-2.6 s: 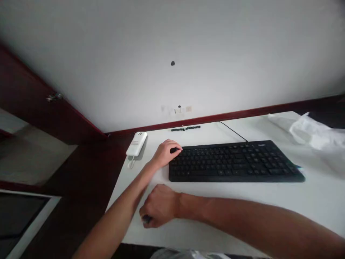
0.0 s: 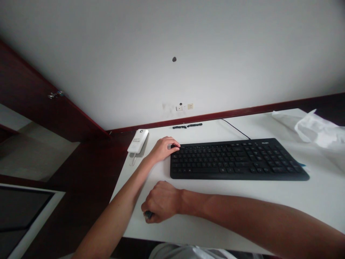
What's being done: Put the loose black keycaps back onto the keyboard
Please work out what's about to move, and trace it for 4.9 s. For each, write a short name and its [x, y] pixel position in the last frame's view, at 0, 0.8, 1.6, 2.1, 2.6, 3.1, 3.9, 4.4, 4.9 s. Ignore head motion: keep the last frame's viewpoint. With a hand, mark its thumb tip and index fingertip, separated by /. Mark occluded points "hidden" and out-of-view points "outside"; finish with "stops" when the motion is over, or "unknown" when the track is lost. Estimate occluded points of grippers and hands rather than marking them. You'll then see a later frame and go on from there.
long flat black tool: [148, 214] [149, 214] [149, 215] [164, 133] [182, 131] [178, 133] stops
left hand: [180, 148]/[180, 148] [178, 148]/[179, 149] [174, 142]/[175, 142] unknown
right hand: [147, 220]/[151, 212] [147, 219]/[151, 213] [145, 222]/[151, 216] [154, 138]/[153, 140] [168, 129]/[181, 136] [166, 131]/[177, 138] [167, 133]/[176, 141] stops

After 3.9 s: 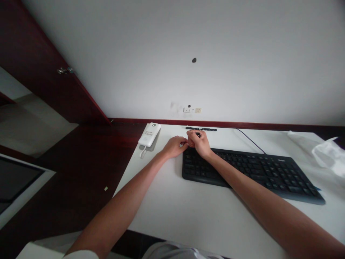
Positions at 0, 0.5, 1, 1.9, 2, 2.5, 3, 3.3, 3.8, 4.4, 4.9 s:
long flat black tool: [198, 135] [198, 137] [198, 136] [197, 137] [197, 137] [207, 135] [212, 132] [210, 127] [205, 135] [205, 138] [202, 140]
left hand: [188, 144]/[189, 147] [188, 145]/[188, 148] [188, 145]/[188, 148] [188, 145]/[187, 148] [188, 145]/[187, 148] [188, 144]/[190, 147] [198, 150]/[197, 149] [198, 145]/[197, 146] [194, 142]/[193, 143] [194, 147]/[194, 146] [193, 145]/[193, 146]
right hand: [187, 131]/[195, 142] [188, 132]/[194, 143] [188, 133]/[194, 143] [187, 134]/[193, 144] [187, 134]/[193, 144] [197, 126]/[206, 136] [203, 123]/[208, 135] [200, 123]/[205, 134] [197, 144]/[196, 142] [204, 144]/[199, 144] [200, 148]/[198, 147]

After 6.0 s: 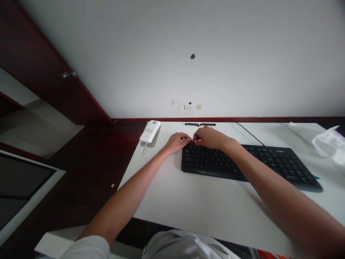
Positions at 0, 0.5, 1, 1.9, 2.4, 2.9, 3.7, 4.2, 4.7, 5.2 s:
long flat black tool: [197, 137] [196, 138] [199, 128] [199, 130] [198, 131] [199, 132] [220, 125] [276, 138] [264, 144] [272, 141]
left hand: [190, 139]/[191, 142] [190, 139]/[192, 142] [191, 139]/[191, 142] [190, 139]/[191, 142] [190, 140]/[191, 142] [191, 140]/[192, 142] [192, 142]/[192, 142] [184, 137]/[189, 136] [198, 153]/[201, 148] [205, 165]/[202, 153]
right hand: [197, 142]/[197, 142] [197, 142]/[197, 141] [190, 133]/[196, 135] [189, 126]/[197, 136] [188, 128]/[197, 138] [189, 129]/[196, 139] [208, 119]/[216, 132] [257, 132]/[266, 144] [247, 136]/[255, 146] [252, 134]/[260, 145]

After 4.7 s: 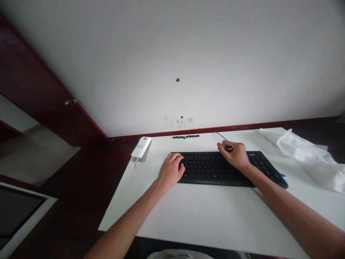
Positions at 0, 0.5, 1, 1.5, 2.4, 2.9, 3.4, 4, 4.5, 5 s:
black keyboard: [226, 168] [226, 168] [226, 168] [223, 167] [207, 163] stops
long flat black tool: [229, 149] [233, 146] [261, 135] [256, 139] [248, 145] [254, 142] [256, 143] [257, 145] [263, 152] [263, 152]
left hand: [182, 163]/[185, 158] [189, 174]/[186, 163] [193, 185]/[189, 167] [192, 183]/[189, 165] [179, 177]/[177, 163] [177, 175]/[176, 162] [180, 177]/[176, 163] stops
right hand: [219, 144]/[227, 152] [222, 141]/[230, 150] [249, 134]/[254, 141] unknown

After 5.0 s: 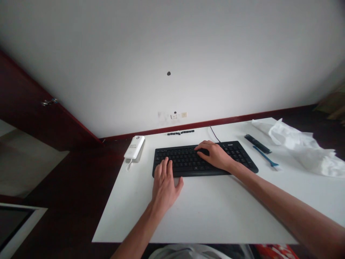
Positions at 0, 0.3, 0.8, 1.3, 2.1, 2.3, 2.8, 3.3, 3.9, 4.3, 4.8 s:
small black keycap: [169, 134] [169, 134] [169, 134] [169, 134] [169, 134] [169, 134] [169, 134] [169, 134] [170, 134] [175, 149] [167, 153]
left hand: [179, 177]/[173, 161] [180, 176]/[172, 160] [180, 176]/[172, 160] [179, 176]/[173, 160] [179, 176]/[173, 160] [180, 177]/[173, 161] [163, 143]/[163, 139] [171, 138]/[170, 133] [172, 135]/[172, 134] [177, 151]/[177, 149] [176, 158]/[173, 155]

